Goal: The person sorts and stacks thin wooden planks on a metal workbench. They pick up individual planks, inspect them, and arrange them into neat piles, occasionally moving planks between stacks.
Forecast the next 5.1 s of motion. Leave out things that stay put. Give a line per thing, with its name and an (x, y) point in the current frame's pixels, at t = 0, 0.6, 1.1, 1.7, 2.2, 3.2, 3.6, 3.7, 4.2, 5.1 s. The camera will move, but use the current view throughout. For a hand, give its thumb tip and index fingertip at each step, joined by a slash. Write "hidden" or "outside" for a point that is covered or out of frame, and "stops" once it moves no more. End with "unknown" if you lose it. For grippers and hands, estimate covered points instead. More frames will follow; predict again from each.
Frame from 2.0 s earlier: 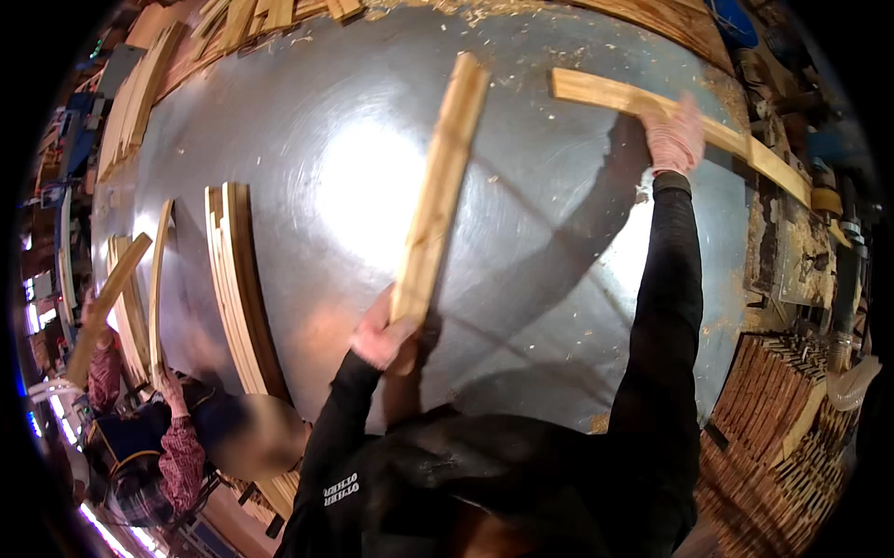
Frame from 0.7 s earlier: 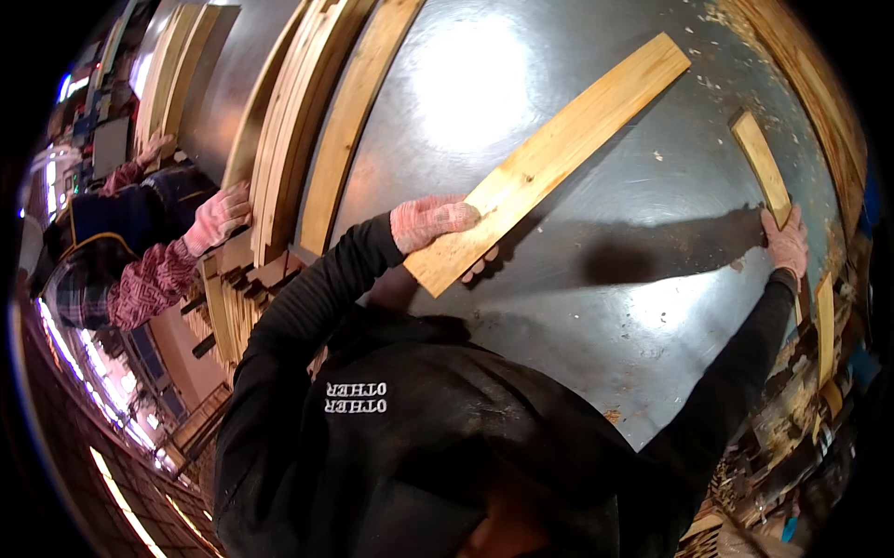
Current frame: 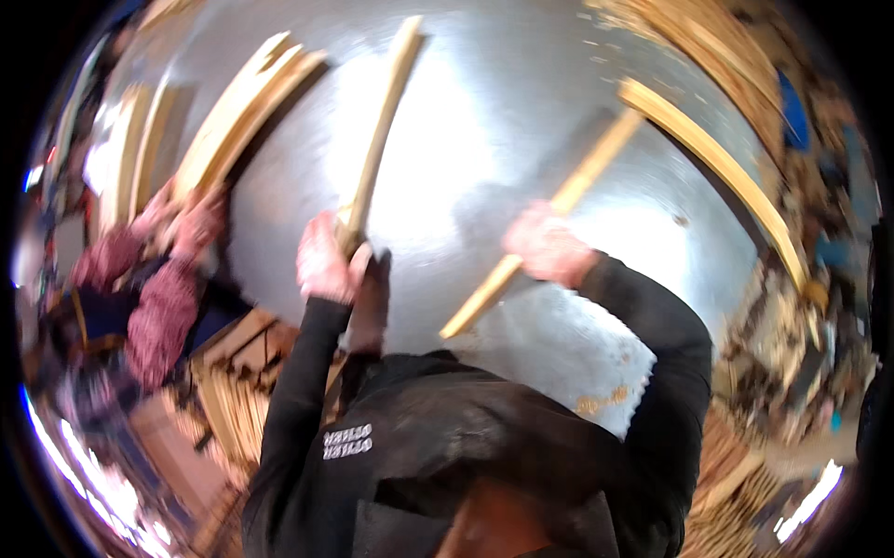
pale wooden plank: (380, 139) (371, 152) (373, 129) (300, 155) (323, 151) stops
knotty wooden plank: (545, 223) (502, 166) (496, 152) stops
pale wooden plank: (733, 167) (636, 83) (456, 153) (316, 158) (335, 152) stops
pale wooden plank: hidden (764, 211) (764, 211) (734, 191) (677, 176) hidden hidden hidden hidden hidden
pale wooden plank: hidden hidden hidden hidden hidden (606, 141) (519, 142) (498, 145) (323, 163) (326, 154)
pale wooden plank: hidden hidden hidden hidden hidden (751, 196) (694, 129) (661, 113) (593, 148) (489, 128)
left hand: (370, 256)/(339, 222) (464, 273)/(464, 250) (358, 237)/(335, 216) (299, 272)/(272, 250) (317, 229)/(261, 211) (373, 248)/(320, 202) (466, 229)/(459, 205) (447, 234)/(442, 215) (302, 261)/(261, 240) (393, 224)/(378, 201)
right hand: (533, 237)/(536, 235) (660, 124)/(673, 97) (448, 182)/(441, 165) (674, 157)/(696, 122) (632, 170)/(635, 110) (606, 142)/(592, 116) (669, 147)/(682, 95) (694, 162)/(705, 121) (603, 198)/(600, 186) (621, 113)/(648, 60)

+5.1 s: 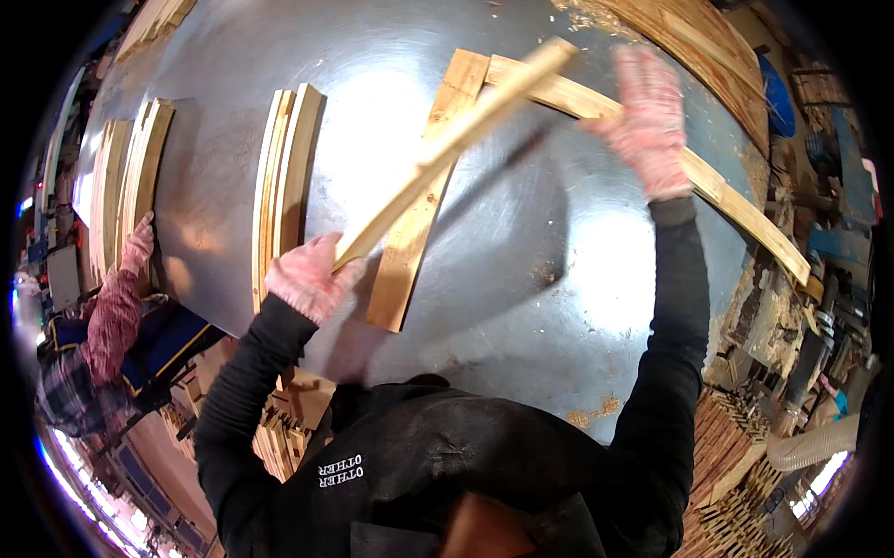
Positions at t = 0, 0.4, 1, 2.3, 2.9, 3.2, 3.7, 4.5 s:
knotty wooden plank: (426, 188) (426, 188) (413, 188) (400, 173) (392, 178) (391, 195) (392, 176) (362, 164)
pale wooden plank: (447, 153) (299, 182) (293, 213) (293, 213) hidden hidden hidden hidden
pale wooden plank: (615, 119) (572, 118) (493, 183) (404, 181) (396, 185) (402, 193) (404, 177) (373, 165)
pale wooden plank: (765, 230) (765, 230) (765, 230) (490, 174) (521, 183) (416, 218) hidden hidden
pale wooden plank: hidden (756, 246) (756, 246) (630, 111) (641, 124) (528, 220) (408, 160) (395, 147)
pale wooden plank: hidden hidden hidden (746, 217) (712, 217) (553, 211) (427, 180) (400, 168)
reddish wooden plank: hidden hidden hidden hidden (772, 233) (772, 233) (772, 233) (538, 160)
left hand: (356, 258)/(341, 234) (289, 282)/(244, 244) (422, 264)/(388, 217) (427, 265)/(379, 223) (419, 265)/(368, 223) (409, 262)/(354, 219) (419, 281)/(364, 230) (368, 275)/(324, 223)
right hand: (593, 124)/(619, 65) (604, 148)/(612, 132) (490, 192)/(491, 174) (618, 127)/(631, 95) (660, 171)/(659, 146) (539, 150)/(525, 144) (540, 169)/(496, 158) (541, 136)/(543, 138)

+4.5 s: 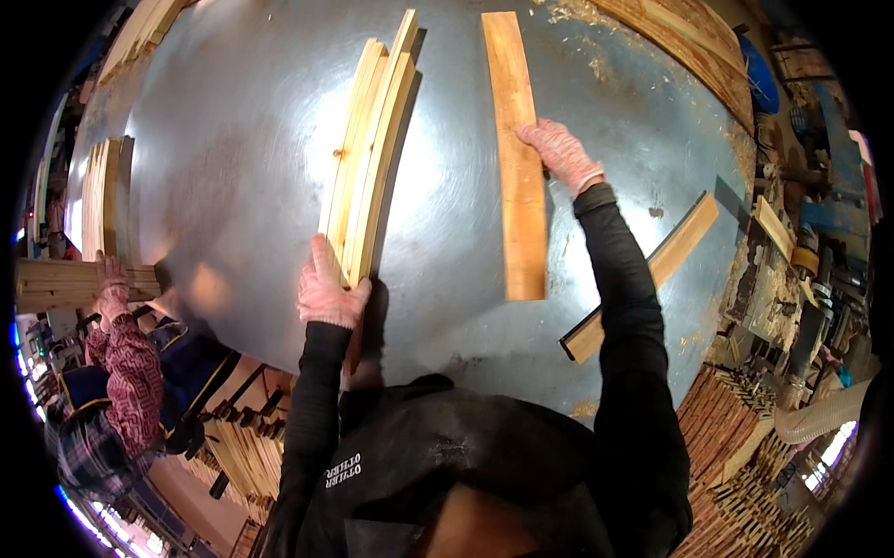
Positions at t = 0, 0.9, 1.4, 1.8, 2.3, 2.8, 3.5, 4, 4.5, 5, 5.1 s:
knotty wooden plank: (344, 174) (330, 197) (330, 197) (330, 197) (330, 197) (330, 197) (325, 165) (335, 165) hidden hidden hidden
pale wooden plank: (355, 174) (342, 201) (342, 201) (342, 201) (342, 201) (342, 201) hidden hidden hidden hidden hidden
pale wooden plank: (381, 174) (366, 211) (366, 211) (366, 211) (366, 211) (366, 211) hidden hidden hidden hidden hidden
reddish wooden plank: (517, 153) (389, 220) (471, 228) (422, 204) (432, 223) (240, 178) (294, 191) (294, 191) hidden hidden hidden
reddish wooden plank: (657, 268) (637, 279) (506, 203) (445, 201) (460, 209) (436, 215) (354, 181) (365, 179) hidden hidden hidden
pale wooden plank: (774, 227) (774, 227) (774, 227) (604, 87) (511, 213) (450, 222) (372, 185) (379, 182) hidden hidden hidden
pale wooden plank: hidden hidden hidden (678, 206) (678, 206) (678, 206) (678, 206) (678, 206) (581, 227) (553, 299) (560, 345)
reddish wooden plank: hidden hidden hidden hidden (726, 236) (726, 236) (621, 112) (559, 179) (438, 167) (342, 208) (342, 208)
pale wooden plank: hidden hidden hidden hidden hidden hidden (790, 228) (790, 228) (790, 228) (790, 228) (647, 282)
left hand: (360, 283)/(312, 236) (397, 298)/(424, 260) (469, 317)/(440, 259) (411, 303)/(452, 280) (454, 294)/(457, 264) (264, 290)/(257, 278) (349, 309)/(297, 257) (496, 287)/(503, 260) (412, 282)/(397, 265) (498, 278)/(472, 211) (541, 290)/(536, 216)
right hand: (518, 130)/(521, 132) (622, 268)/(663, 270) (508, 198)/(520, 177) (621, 131)/(648, 101) (528, 214)/(497, 209) (425, 263)/(442, 241) (605, 124)/(616, 95) (583, 177)/(604, 163) (564, 264)/(610, 241) (562, 384)/(595, 349) (562, 412)/(587, 390)

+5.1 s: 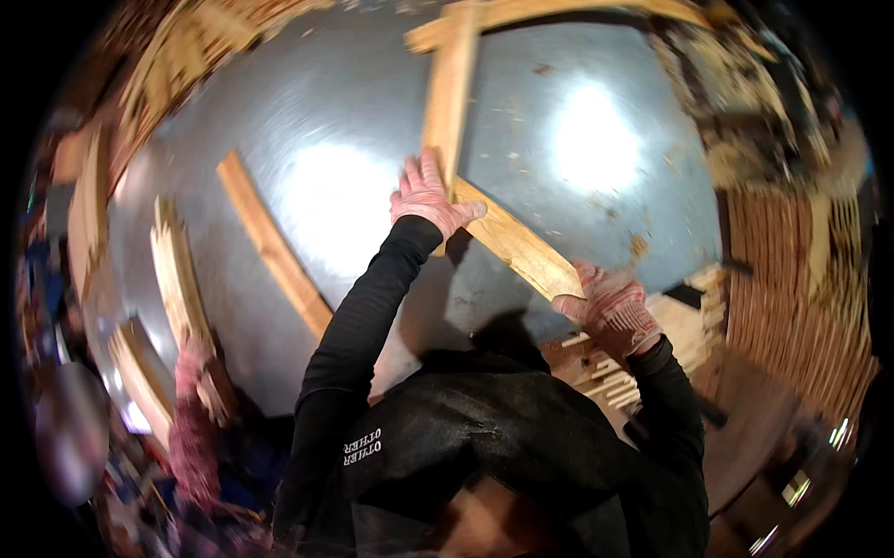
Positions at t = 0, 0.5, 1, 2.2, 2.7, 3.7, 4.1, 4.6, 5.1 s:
pale wooden plank: (510, 237) (660, 393) hidden hidden hidden hidden hidden hidden hidden
pale wooden plank: (450, 105) (471, 185) (406, 255) (167, 333) (216, 354) (190, 298) (207, 279) (219, 275) (209, 291)
pale wooden plank: (538, 8) (538, 8) (538, 8) (244, 136) (323, 237) (245, 281) (245, 280) (245, 278) hidden
reddish wooden plank: hidden (747, 129) (747, 129) (747, 129) (342, 205) (253, 275) (228, 274) hidden hidden
pale wooden plank: hidden hidden hidden (467, 4) (467, 4) (279, 110) (254, 241) (229, 258) (217, 281)
pale wooden plank: hidden hidden hidden hidden (217, 64) (217, 64) (217, 64) (237, 84) (223, 279)
left hand: (469, 204)/(412, 149) (434, 215)/(400, 171) (361, 310)/(341, 266) (261, 318)/(286, 284) (325, 355)/(334, 332) (305, 333)/(273, 328) (301, 354)/(263, 349) (310, 349)/(258, 349) (306, 336)/(250, 342)
right hand: (564, 303)/(582, 267) (649, 395)/(652, 401) (651, 316)/(650, 315) (294, 148)/(310, 117) (421, 313)/(412, 259) (263, 151)/(240, 150) (290, 291)/(292, 285) (333, 88)/(341, 65) (317, 341)/(315, 305)

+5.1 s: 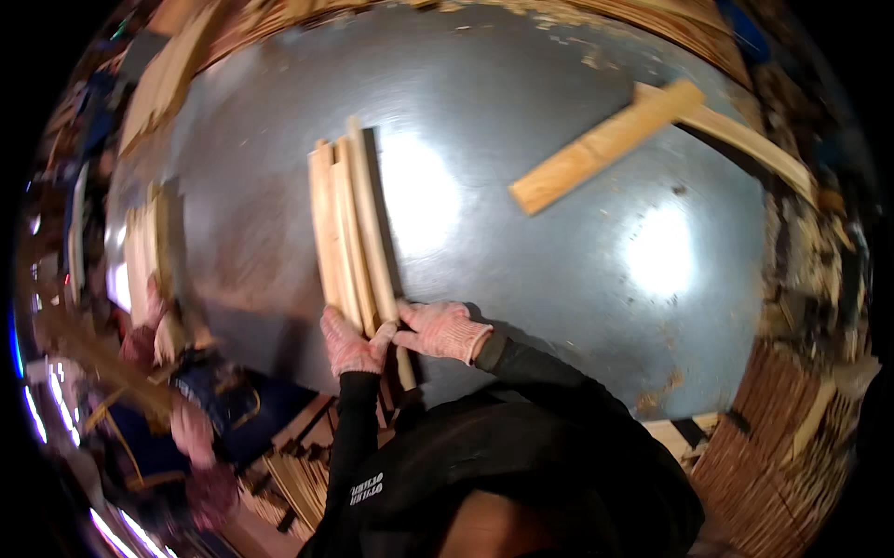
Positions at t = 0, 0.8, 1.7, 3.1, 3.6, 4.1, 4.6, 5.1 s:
pale wooden plank: (608, 144) (376, 218) hidden hidden hidden hidden hidden hidden
pale wooden plank: (733, 135) (733, 135) (382, 235) hidden hidden hidden hidden hidden
pale wooden plank: hidden (770, 157) (770, 157) (390, 226) (394, 196) hidden hidden hidden
reddish wooden plank: hidden hidden (745, 155) (561, 135) (404, 190) (370, 212) hidden hidden
pale wooden plank: hidden hidden hidden (717, 130) (717, 130) (582, 90) (472, 199) (472, 231)
pale wooden plank: hidden hidden hidden hidden hidden (755, 151) (658, 167) (552, 192)
left hand: (389, 327)/(324, 305) (391, 324)/(328, 300) (405, 320)/(340, 292) (409, 328)/(346, 298) (444, 353)/(414, 312) (502, 345)/(495, 316) (495, 272)/(498, 269) (461, 271)/(509, 266)
right hand: (404, 340)/(411, 302) (430, 256)/(417, 218) (420, 296)/(424, 278) (565, 149)/(575, 149) (439, 273)/(428, 270) (625, 122)/(628, 98) (659, 169)/(649, 128) (555, 143)/(571, 164)

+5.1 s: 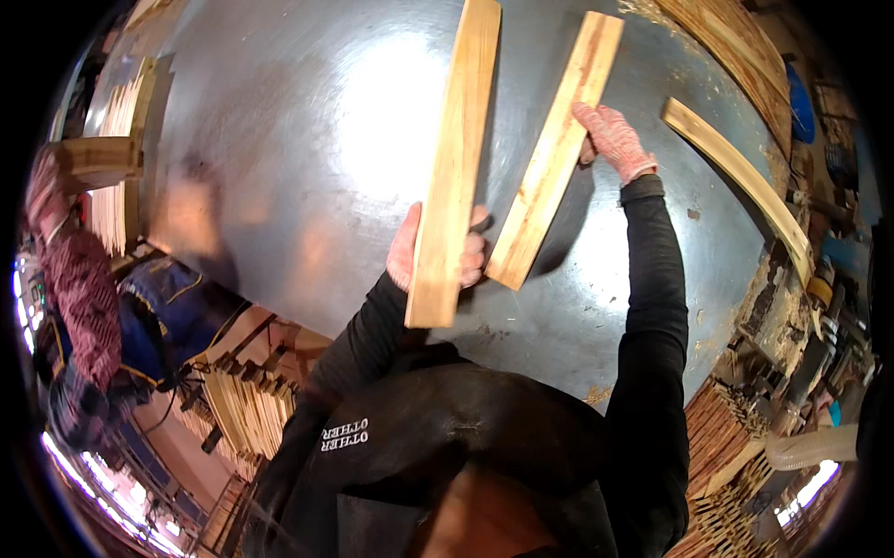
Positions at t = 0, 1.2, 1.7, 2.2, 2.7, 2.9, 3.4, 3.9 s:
pale wooden plank: (556, 151) (375, 120) (224, 21) outside hidden hidden hidden hidden
pale wooden plank: (747, 179) (466, 142) (474, 77) (489, 80) (370, 59) (371, 99) (388, 121) (405, 104)
knotty wooden plank: hidden (526, 136) (465, 117) (473, 125) (403, 73) (383, 124) (390, 159) (419, 144)
pale wooden plank: hidden (677, 188) (677, 188) (677, 188) (677, 188) (677, 188) (530, 84) (409, 202)
pale wooden plank: hidden hidden (612, 18) (612, 18) (612, 18) (612, 18) (612, 18) (553, 19)
left hand: (428, 204)/(484, 214) (383, 256)/(408, 245) (242, 88)/(240, 96) outside/(208, 3) (366, 105)/(406, 103) (374, 135)/(392, 130) (391, 161)/(400, 160) (410, 167)/(415, 160)
right hand: (576, 103)/(584, 131) (491, 121)/(547, 92) (459, 161)/(498, 113) (463, 162)/(501, 119) (376, 68)/(421, 58) (369, 112)/(411, 78) (519, 115)/(549, 85) (591, 69)/(625, 39)

